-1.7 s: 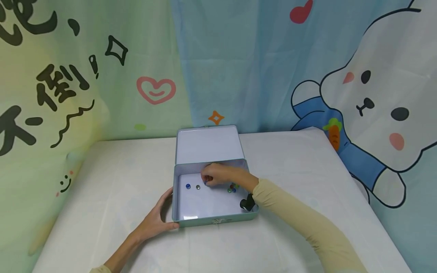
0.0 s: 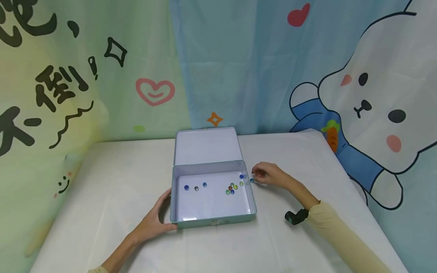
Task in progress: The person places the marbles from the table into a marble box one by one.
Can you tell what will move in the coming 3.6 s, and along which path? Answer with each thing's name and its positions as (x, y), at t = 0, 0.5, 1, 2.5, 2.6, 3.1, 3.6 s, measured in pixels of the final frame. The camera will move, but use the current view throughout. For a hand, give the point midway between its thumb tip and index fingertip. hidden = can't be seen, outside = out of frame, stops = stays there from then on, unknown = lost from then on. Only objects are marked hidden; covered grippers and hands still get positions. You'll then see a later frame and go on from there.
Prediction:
blue glass marble: (252, 180) (253, 181) (252, 180) (197, 178) (195, 183) (192, 194) (194, 196)
right hand: (258, 175) (256, 180) (257, 179) (204, 178) (202, 182) (200, 194) (200, 196)

